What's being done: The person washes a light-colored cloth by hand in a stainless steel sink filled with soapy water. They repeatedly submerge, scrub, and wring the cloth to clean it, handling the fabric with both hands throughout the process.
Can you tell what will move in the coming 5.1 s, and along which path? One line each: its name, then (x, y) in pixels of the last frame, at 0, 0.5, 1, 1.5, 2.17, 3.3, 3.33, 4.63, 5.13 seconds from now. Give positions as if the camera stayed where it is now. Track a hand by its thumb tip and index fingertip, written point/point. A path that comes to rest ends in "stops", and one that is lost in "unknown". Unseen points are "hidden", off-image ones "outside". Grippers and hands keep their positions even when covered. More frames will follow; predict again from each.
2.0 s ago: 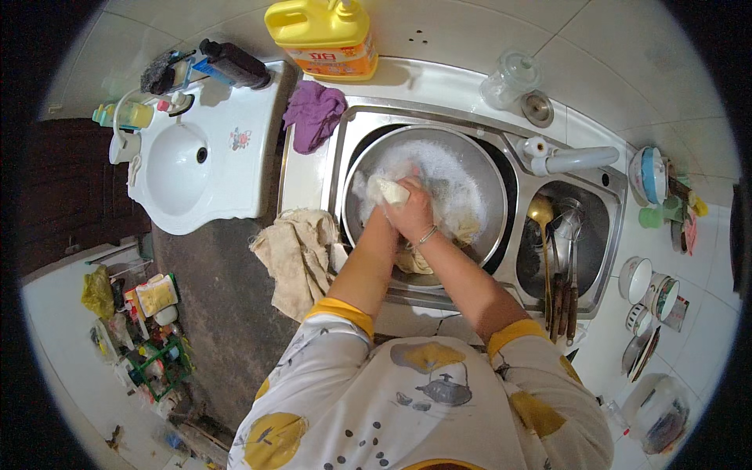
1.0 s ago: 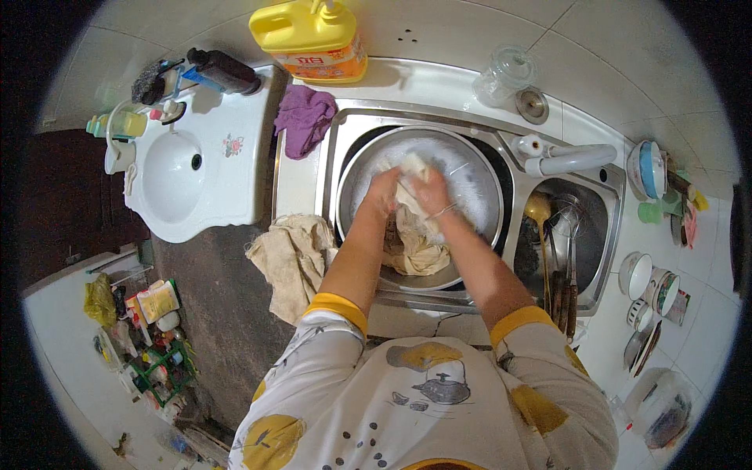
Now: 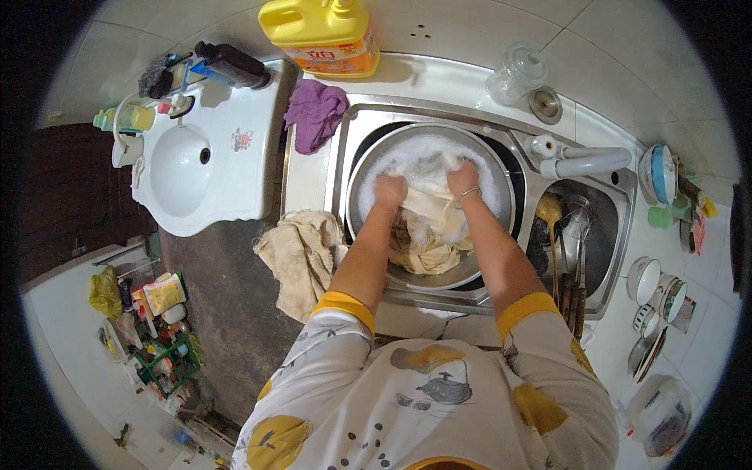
cream-colored cloth: (430, 197) (424, 196) (446, 199) (456, 201) (434, 208) (437, 201) (431, 198) (429, 207) (433, 199)
left hand: (405, 175)/(400, 177) (410, 154)/(431, 168) (409, 194)/(429, 192) (439, 184)/(444, 174) (427, 172)/(439, 185) (417, 156)/(434, 171) (411, 155)/(428, 170) (407, 158)/(427, 170) (415, 167)/(414, 170)
right hand: (446, 174)/(451, 168) (418, 174)/(421, 171) (457, 154)/(450, 152) (469, 168)/(462, 156) (424, 180)/(434, 179) (428, 163)/(437, 165) (419, 171)/(429, 171) (413, 171)/(421, 170) (441, 151)/(445, 155)

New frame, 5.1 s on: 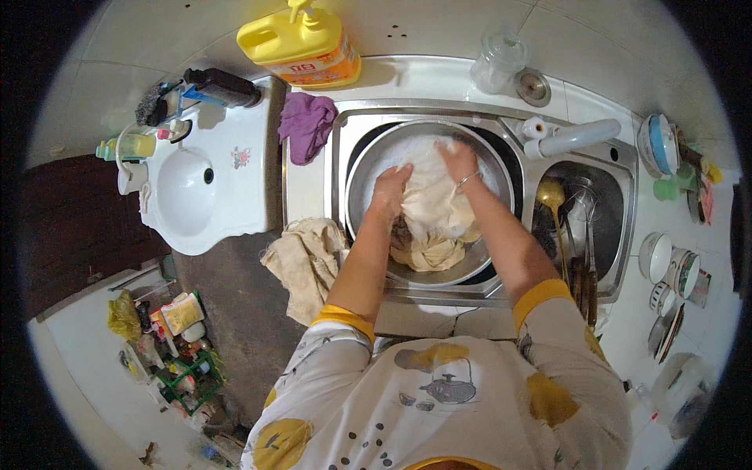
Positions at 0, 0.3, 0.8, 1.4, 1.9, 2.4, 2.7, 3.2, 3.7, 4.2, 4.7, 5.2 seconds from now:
cream-colored cloth: (432, 196) (428, 206) (435, 214) (429, 205) (428, 211) (429, 208) (433, 212) (432, 213) (436, 214) (422, 209) (432, 222) (429, 202)
left hand: (410, 167)/(411, 170) (398, 168)/(404, 171) (390, 150)/(406, 162) (410, 164)/(400, 165) (402, 160)/(416, 167) (397, 155)/(408, 160) (406, 172)/(400, 171) (395, 155)/(410, 169) (401, 157)/(414, 164) (398, 161)/(407, 166) (404, 161)/(430, 167) (387, 169)/(395, 176)
right hand: (435, 148)/(440, 152) (428, 161)/(429, 153) (402, 187)/(410, 181) (439, 153)/(443, 157) (402, 181)/(405, 180) (434, 149)/(438, 158) (433, 158)/(438, 154) (402, 179)/(409, 179) (421, 151)/(428, 156) (411, 165)/(416, 162) (408, 169)/(421, 176) (454, 179)/(449, 179)

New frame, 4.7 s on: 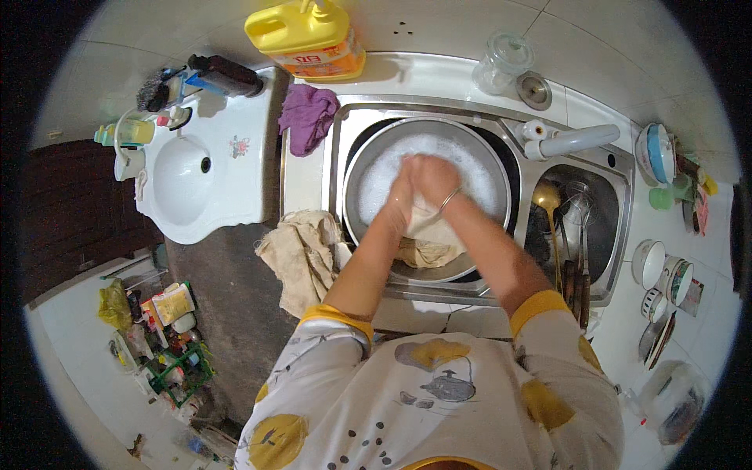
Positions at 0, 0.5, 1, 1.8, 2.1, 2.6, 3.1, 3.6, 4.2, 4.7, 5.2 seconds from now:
cream-colored cloth: (428, 219) (426, 198) (422, 206) (423, 211) (417, 204) (430, 208) (436, 197) (419, 208) (428, 198) (430, 214) (428, 210)
left hand: (403, 156)/(428, 164) (385, 163)/(393, 171) (399, 179)/(393, 185) (388, 149)/(401, 161) (399, 171)/(396, 176) (414, 162)/(427, 175) (406, 152)/(417, 159) (403, 158)/(416, 162) (402, 149)/(417, 156) (411, 184)/(405, 185) (417, 153)/(435, 165)
right hand: (406, 164)/(418, 173) (452, 177)/(447, 176) (437, 174)/(440, 174) (408, 169)/(413, 168) (429, 167)/(441, 167) (414, 172)/(416, 163) (444, 143)/(448, 141) (407, 174)/(407, 173) (437, 138)/(439, 150) (445, 177)/(451, 174) (418, 153)/(422, 164)

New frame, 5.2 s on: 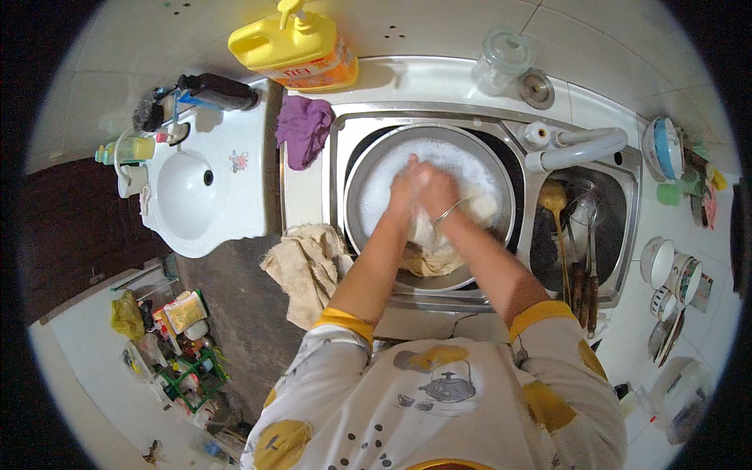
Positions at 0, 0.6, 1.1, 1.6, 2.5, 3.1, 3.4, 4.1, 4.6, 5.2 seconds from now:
cream-colored cloth: (432, 217) (431, 215) (451, 213) (438, 210) (447, 214) (429, 212) (436, 215) (431, 210) (437, 233) (429, 212)
left hand: (418, 160)/(438, 170) (407, 176)/(404, 178) (401, 164)/(418, 169) (407, 159)/(423, 164) (401, 160)/(418, 175) (404, 184)/(395, 178) (419, 171)/(422, 174) (422, 178)/(417, 173) (416, 209)/(410, 208) (404, 181)/(404, 176)
right hand: (419, 160)/(424, 170) (435, 165)/(442, 166) (401, 186)/(408, 183) (428, 146)/(434, 152) (391, 191)/(405, 193) (439, 165)/(443, 161) (404, 179)/(406, 170) (432, 174)/(442, 172) (447, 204)/(454, 199) (428, 167)/(433, 163)

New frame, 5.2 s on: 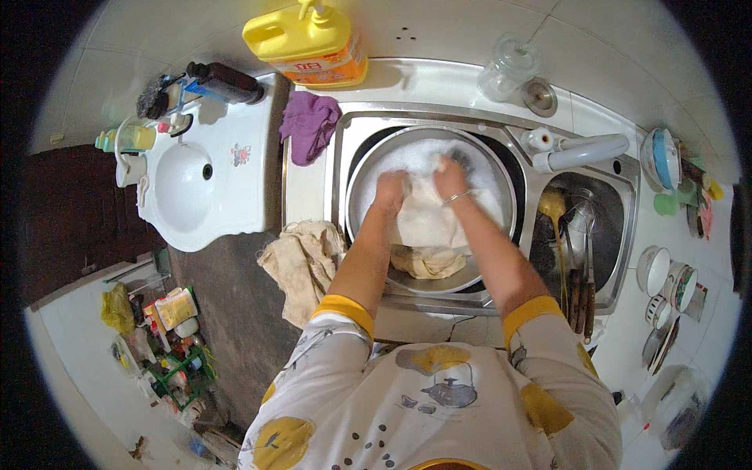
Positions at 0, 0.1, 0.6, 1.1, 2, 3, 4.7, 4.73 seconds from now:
cream-colored cloth: (427, 215) (438, 216) (435, 226) (425, 214) (434, 222) (437, 223) (434, 233) (431, 232)
left hand: (403, 184)/(402, 179) (400, 169)/(408, 171) (414, 169)/(440, 178) (401, 179)/(397, 176) (409, 166)/(428, 173) (419, 163)/(437, 172) (418, 169)/(431, 177) (417, 169)/(431, 177)
right hand: (427, 170)/(432, 166) (401, 187)/(404, 183) (417, 174)/(424, 175) (431, 178)/(436, 171) (416, 174)/(422, 176) (422, 164)/(425, 171) (414, 166)/(421, 173) (402, 176)/(412, 181)

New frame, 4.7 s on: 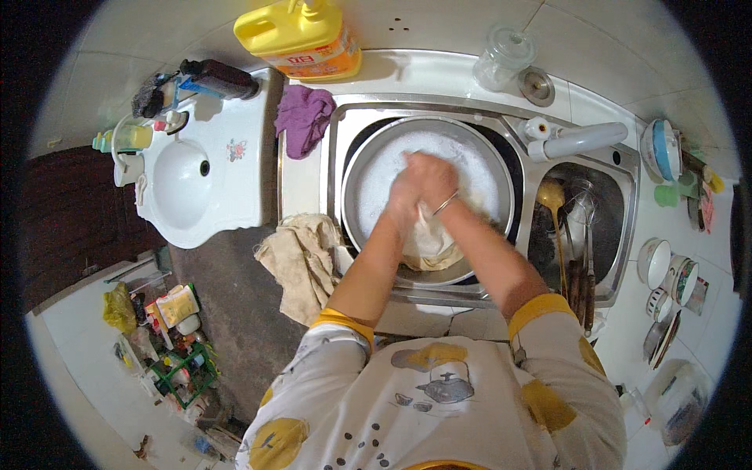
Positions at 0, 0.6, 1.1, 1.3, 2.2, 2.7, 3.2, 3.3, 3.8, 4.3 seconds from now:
cream-colored cloth: (430, 223) (429, 210) (435, 217) (437, 220) (433, 215) (428, 214) (433, 202) (429, 211) (427, 219) (425, 205)
left hand: (415, 159)/(430, 168) (400, 170)/(394, 171) (396, 156)/(414, 163) (404, 157)/(426, 160) (408, 166)/(421, 175) (398, 166)/(406, 170) (409, 166)/(406, 171) (409, 176)/(400, 177) (412, 157)/(427, 166) (389, 152)/(407, 154)
right hand: (401, 167)/(410, 172) (438, 159)/(445, 160) (416, 155)/(418, 158) (406, 157)/(413, 163) (398, 178)/(399, 173) (432, 183)/(441, 186) (436, 155)/(454, 152) (429, 170)/(441, 168) (408, 165)/(413, 163) (433, 146)/(439, 150)

